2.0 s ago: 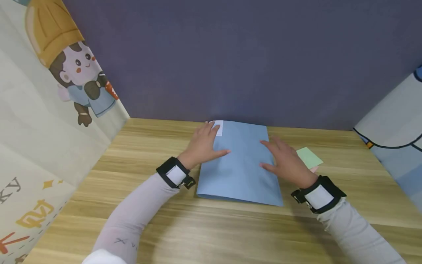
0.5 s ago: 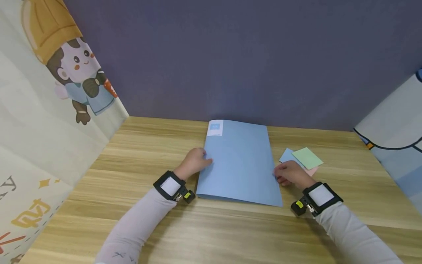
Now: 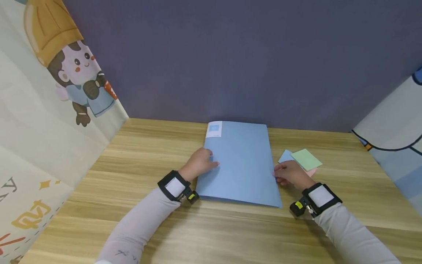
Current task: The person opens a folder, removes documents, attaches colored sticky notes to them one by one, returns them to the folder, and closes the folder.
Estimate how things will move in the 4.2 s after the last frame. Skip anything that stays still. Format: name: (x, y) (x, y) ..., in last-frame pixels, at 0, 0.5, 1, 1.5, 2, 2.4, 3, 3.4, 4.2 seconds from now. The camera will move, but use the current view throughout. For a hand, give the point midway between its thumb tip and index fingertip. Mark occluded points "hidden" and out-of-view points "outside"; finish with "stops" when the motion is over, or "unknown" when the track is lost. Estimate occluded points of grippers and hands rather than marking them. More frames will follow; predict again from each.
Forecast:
light blue folder: (239, 163) (239, 162) (239, 162) (239, 159) (234, 154) (220, 155) (213, 157) (206, 156) (201, 155)
left hand: (217, 161) (243, 202) (242, 200) (239, 195) (229, 183) (216, 169) (201, 142) (177, 139) (147, 142)
right hand: (277, 174) (277, 171) (279, 169) (279, 155) (257, 127) (230, 116) (237, 126) (265, 173) (266, 184)

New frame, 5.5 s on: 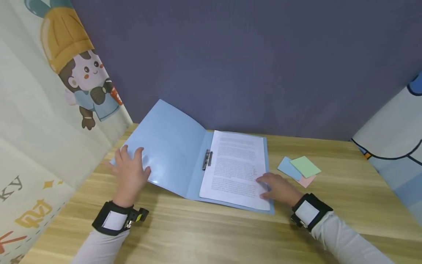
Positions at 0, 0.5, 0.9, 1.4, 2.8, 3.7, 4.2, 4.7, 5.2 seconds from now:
left hand: (144, 159) (169, 168) (184, 170) (196, 168) (200, 171) (195, 179) (195, 179) (196, 173) (201, 162)
right hand: (262, 190) (262, 190) (262, 190) (262, 190) (259, 198) (253, 208) (254, 208) (254, 207) (261, 198)

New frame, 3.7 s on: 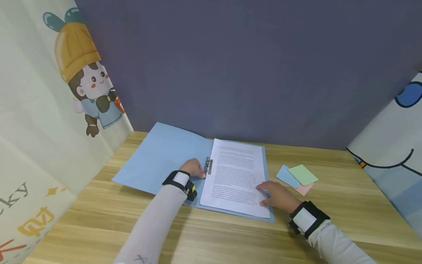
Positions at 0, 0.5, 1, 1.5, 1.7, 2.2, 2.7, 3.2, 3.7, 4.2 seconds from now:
light blue folder: (195, 169) (195, 169) (195, 169) (195, 169) (195, 169) (195, 169) (194, 169) (190, 169) (179, 168) (166, 166)
left hand: (205, 177) (205, 177) (205, 171) (209, 161) (210, 158) (208, 160) (209, 166) (204, 173) (194, 173) (181, 173)
right hand: (262, 198) (262, 198) (263, 197) (268, 188) (267, 188) (263, 196) (252, 195) (251, 201) (254, 202) (255, 204)

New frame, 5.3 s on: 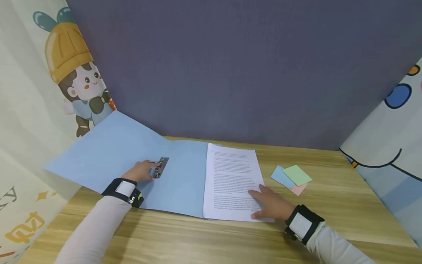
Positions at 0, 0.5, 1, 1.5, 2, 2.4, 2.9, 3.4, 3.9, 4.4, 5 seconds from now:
left hand: (157, 173) (153, 172) (154, 174) (159, 169) (180, 166) (195, 168) (209, 170) (211, 172) (213, 175) (216, 176) (217, 174)

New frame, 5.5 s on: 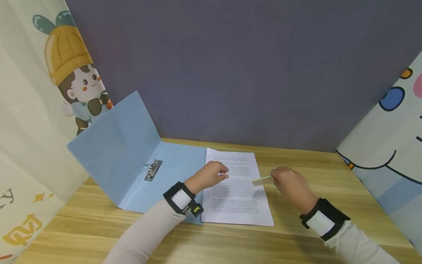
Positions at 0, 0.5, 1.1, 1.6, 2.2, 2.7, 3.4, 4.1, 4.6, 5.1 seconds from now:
green sticky note pad: (263, 180) (251, 187) (249, 189) (247, 192) (245, 195) (245, 192) (242, 197) (243, 198) (243, 197) (248, 187)
single green sticky note: hidden hidden hidden hidden hidden (244, 188) (244, 185) (244, 183) (242, 177) (243, 169)
left hand: (231, 176) (248, 187) (247, 193) (245, 194) (242, 193) (242, 187) (240, 182) (240, 179) (236, 171) (237, 163)
right hand: (278, 181) (267, 186) (262, 189) (259, 190) (257, 192) (257, 192) (257, 198) (256, 205) (256, 206) (258, 200)

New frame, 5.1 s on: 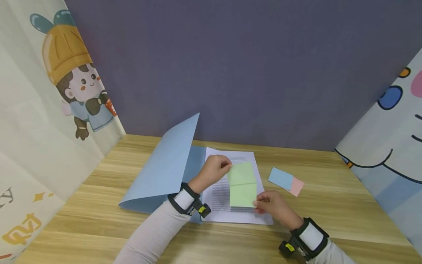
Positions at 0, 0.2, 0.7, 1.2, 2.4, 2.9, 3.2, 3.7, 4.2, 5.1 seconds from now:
green sticky note pad: (243, 195) (243, 195) (246, 199) (272, 195) (319, 210) (317, 207) stops
single green sticky note: (241, 173) (241, 172) (230, 155) (228, 158) (220, 158) (221, 157) (223, 155) (227, 153) (226, 159) (225, 170)
left hand: (235, 167) (233, 166) (222, 154) (220, 156) (214, 157) (216, 155) (217, 153) (219, 153) (220, 162) (216, 175)
right hand: (256, 205) (257, 206) (260, 212) (288, 211) (337, 219) (284, 181) (253, 166) (237, 157) (236, 160) (232, 167)

